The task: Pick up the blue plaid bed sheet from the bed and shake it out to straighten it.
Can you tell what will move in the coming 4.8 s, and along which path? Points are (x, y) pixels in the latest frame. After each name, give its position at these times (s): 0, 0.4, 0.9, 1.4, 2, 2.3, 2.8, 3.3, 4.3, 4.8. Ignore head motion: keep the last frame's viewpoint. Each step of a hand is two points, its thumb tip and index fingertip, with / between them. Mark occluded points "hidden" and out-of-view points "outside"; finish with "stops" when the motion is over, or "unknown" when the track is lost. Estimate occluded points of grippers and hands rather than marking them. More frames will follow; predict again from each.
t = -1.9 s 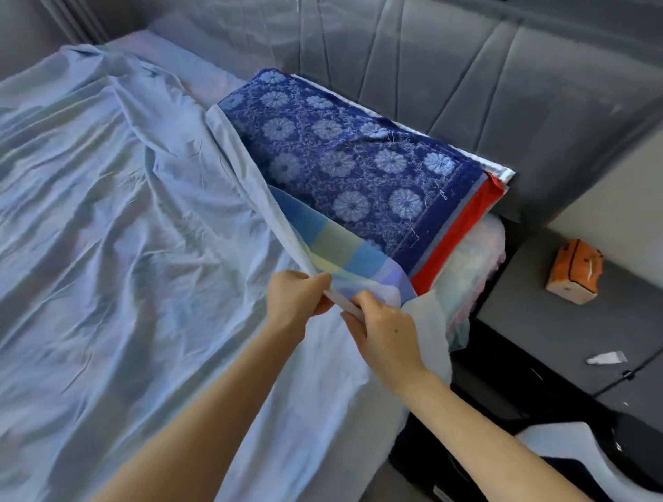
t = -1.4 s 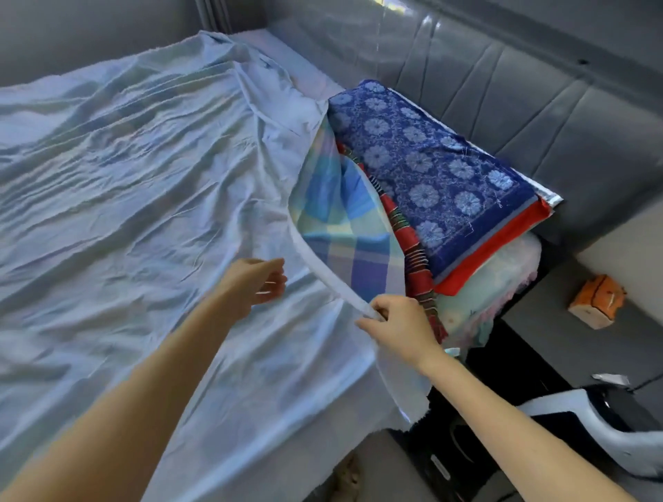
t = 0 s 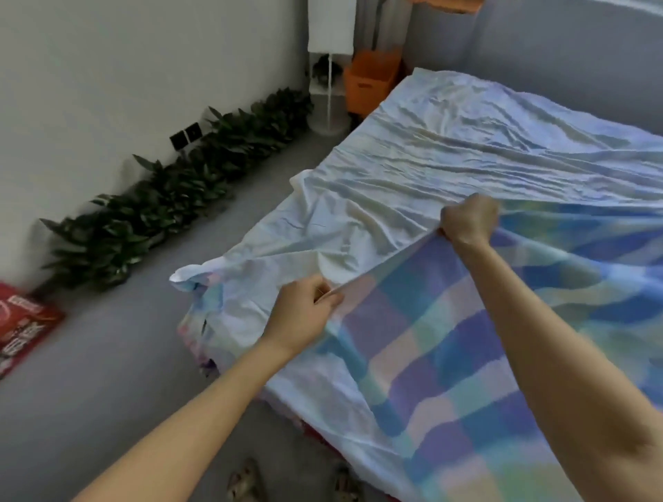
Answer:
blue plaid bed sheet: (487, 238) (339, 214) (287, 219) (315, 223) (332, 226) (303, 225) (243, 186) (270, 203) (331, 197) (319, 188)
left hand: (341, 290)/(326, 307) (157, 264)/(151, 276) (196, 280)/(195, 279) (231, 291)/(223, 286) (226, 296)/(228, 292) (199, 302)/(197, 304) (114, 229)/(107, 231) (127, 227)/(114, 225) unknown
right hand: (455, 215)/(452, 217) (252, 185)/(258, 188) (192, 297)/(205, 289) (242, 261)/(246, 277) (248, 259)/(248, 271) (212, 264)/(213, 279) (100, 225)/(112, 222) (132, 253)/(125, 226) (233, 279)/(235, 271) (225, 272)/(211, 274)

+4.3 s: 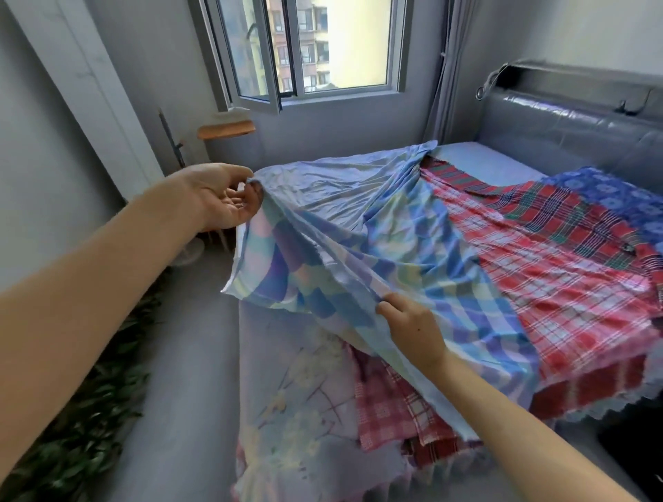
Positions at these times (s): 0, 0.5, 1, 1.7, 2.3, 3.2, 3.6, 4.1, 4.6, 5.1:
blue plaid bed sheet: (383, 238) (380, 235) (344, 278) (381, 257) (448, 227) (480, 204) (477, 206) (469, 203) (444, 200) (446, 222)
right hand: (392, 307)/(381, 309) (385, 308)/(385, 311) (336, 360)/(331, 361) (371, 334)/(364, 334) (434, 308)/(434, 302) (469, 264)/(488, 255) (511, 296)/(496, 286) (402, 280)/(435, 276) (514, 278)/(518, 269) (583, 259)/(583, 262)

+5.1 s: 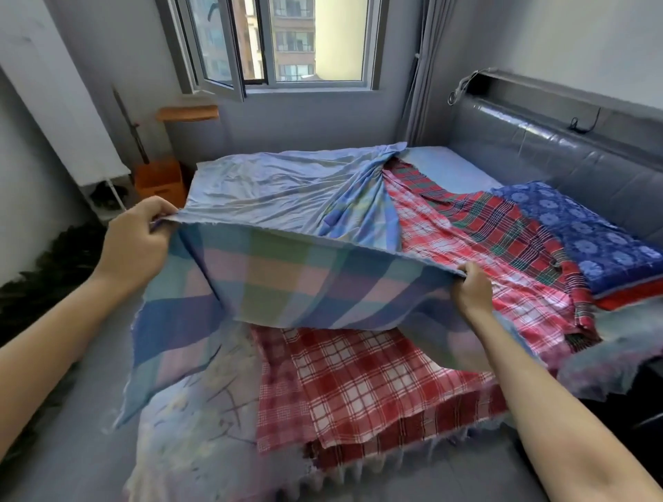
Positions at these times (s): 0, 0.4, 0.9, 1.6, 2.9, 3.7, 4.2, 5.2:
blue plaid bed sheet: (306, 233) (343, 248) (392, 246) (384, 294) (282, 292) (257, 297) (263, 288) (233, 301)
left hand: (171, 214)/(183, 213) (206, 245)/(217, 243) (275, 368)/(267, 346) outside/(285, 498) (223, 401)/(221, 413) (201, 374)/(206, 384) (226, 358)/(222, 362) (199, 398)/(195, 405)
right hand: (460, 278)/(456, 281) (447, 344)/(470, 343) (557, 246)/(547, 240) (607, 408)/(585, 397) (264, 375)/(277, 372) (214, 385)/(210, 381) (247, 317)/(249, 325) (197, 333)/(196, 327)

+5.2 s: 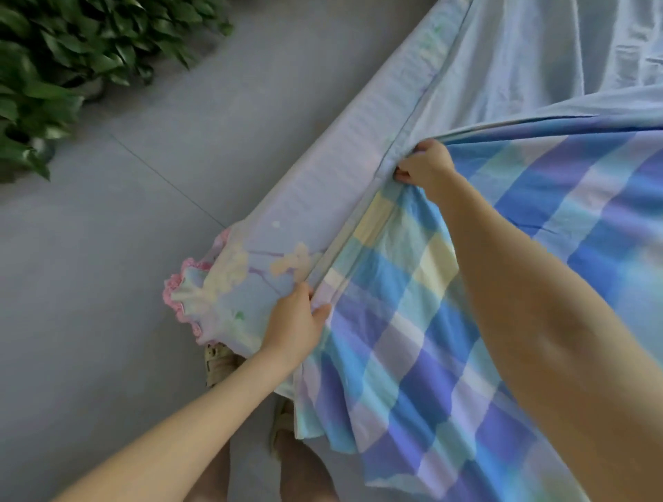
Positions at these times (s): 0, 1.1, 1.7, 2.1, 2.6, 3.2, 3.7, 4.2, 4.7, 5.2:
blue plaid bed sheet: (528, 207) (487, 262) (590, 177) (585, 185) (638, 102) (644, 105) (642, 91) (651, 97) (654, 72) (646, 48)
left hand: (327, 296)/(316, 302) (254, 381)/(242, 396) (216, 112)/(217, 123) (323, 23)/(328, 35) (489, 4)/(489, 8) (572, 87)/(584, 82) (599, 64)/(607, 56) (587, 81)/(571, 77) (600, 1)/outside outside
right hand: (398, 174)/(403, 159) (323, 268)/(325, 269) (363, 235)/(370, 241) (447, 176)/(457, 194) (532, 90)/(529, 95) (464, 91)/(471, 81) (463, 87)/(461, 84) (464, 80)/(465, 71) (449, 94)/(451, 91) (390, 126)/(408, 117)

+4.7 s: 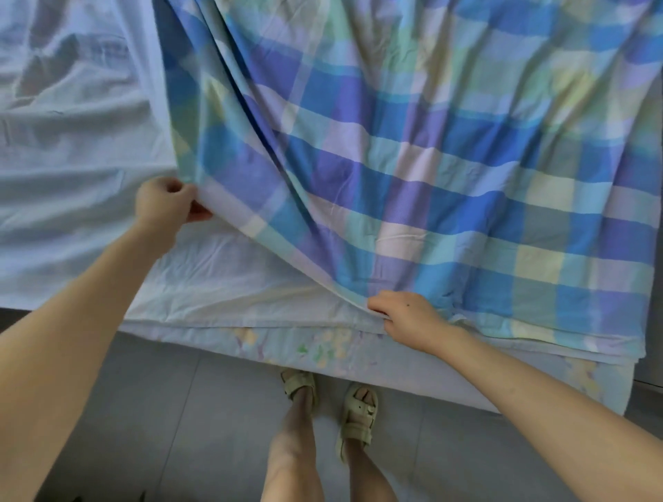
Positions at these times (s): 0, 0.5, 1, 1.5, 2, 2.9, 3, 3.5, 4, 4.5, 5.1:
blue plaid bed sheet: (321, 135) (316, 158) (360, 156) (197, 125) (28, 79) outside outside outside outside outside outside
left hand: (191, 192)/(195, 197) (136, 321)/(131, 311) (170, 322)/(153, 311) (100, 307)/(108, 299) outside outside outside outside outside outside outside
right hand: (387, 315)/(378, 313) (434, 353)/(418, 340) (510, 357)/(491, 349) (309, 265)/(304, 265) (72, 162)/(61, 166) outside outside outside outside outside outside

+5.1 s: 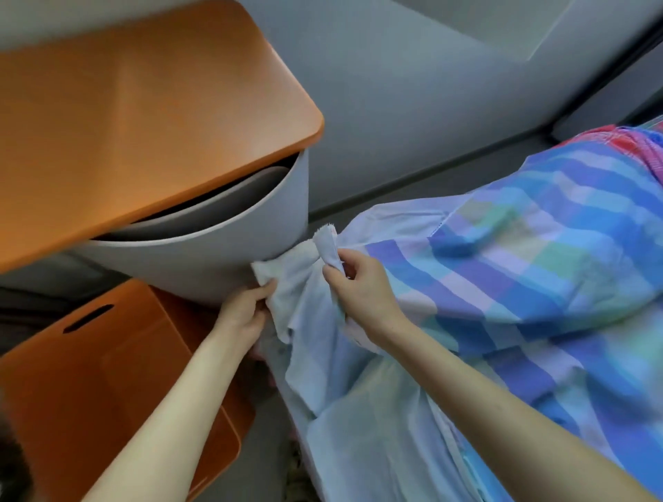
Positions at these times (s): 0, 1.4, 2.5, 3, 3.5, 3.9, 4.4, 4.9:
blue plaid bed sheet: (508, 311) hidden outside (659, 445) outside outside outside outside
left hand: (280, 282)/(281, 274) outside outside outside (218, 87)/(220, 86) (350, 455)/(342, 479) (354, 433)/(360, 440) (334, 440)/(331, 436)
right hand: (329, 259)/(336, 283) outside (411, 455)/(406, 436) (322, 421)/(305, 380) (425, 485)/(409, 462) outside outside outside

